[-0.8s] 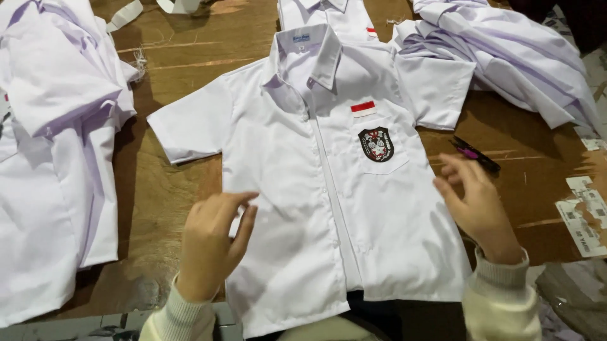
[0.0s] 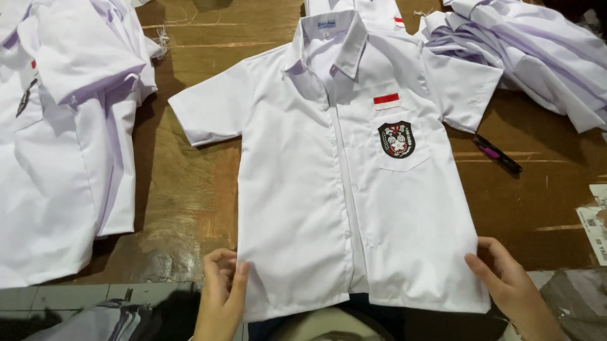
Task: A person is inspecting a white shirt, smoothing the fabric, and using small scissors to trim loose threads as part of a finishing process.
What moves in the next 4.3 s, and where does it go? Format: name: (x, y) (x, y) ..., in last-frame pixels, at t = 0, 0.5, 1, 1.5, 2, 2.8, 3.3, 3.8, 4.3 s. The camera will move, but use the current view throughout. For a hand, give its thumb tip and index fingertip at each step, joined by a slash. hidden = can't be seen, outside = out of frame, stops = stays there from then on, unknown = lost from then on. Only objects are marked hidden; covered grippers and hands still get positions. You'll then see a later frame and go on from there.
left hand: (243, 265)/(237, 258) (262, 301)/(251, 271) unknown
right hand: (469, 256)/(465, 251) (481, 267)/(493, 234) (500, 278)/(549, 227) (333, 261)/(320, 223) (340, 275)/(318, 231) (306, 108)/(308, 85) (305, 108)/(306, 87) (311, 99)/(304, 84) (439, 64)/(444, 46)

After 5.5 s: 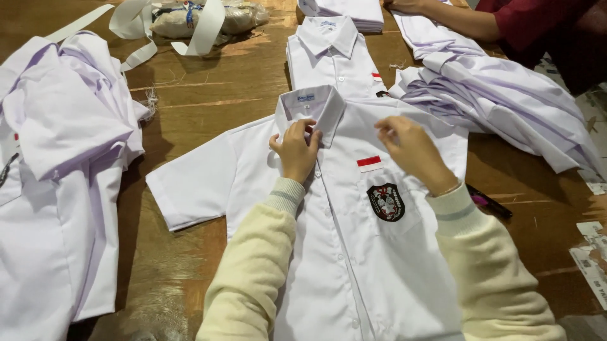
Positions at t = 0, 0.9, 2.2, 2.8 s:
left hand: (318, 132)/(313, 125) (319, 131)/(311, 128) (313, 175)/(317, 173) (318, 182)/(315, 175)
right hand: (381, 139)/(378, 132) (346, 243)/(357, 246) (327, 184)/(332, 176) (323, 181)/(331, 171)

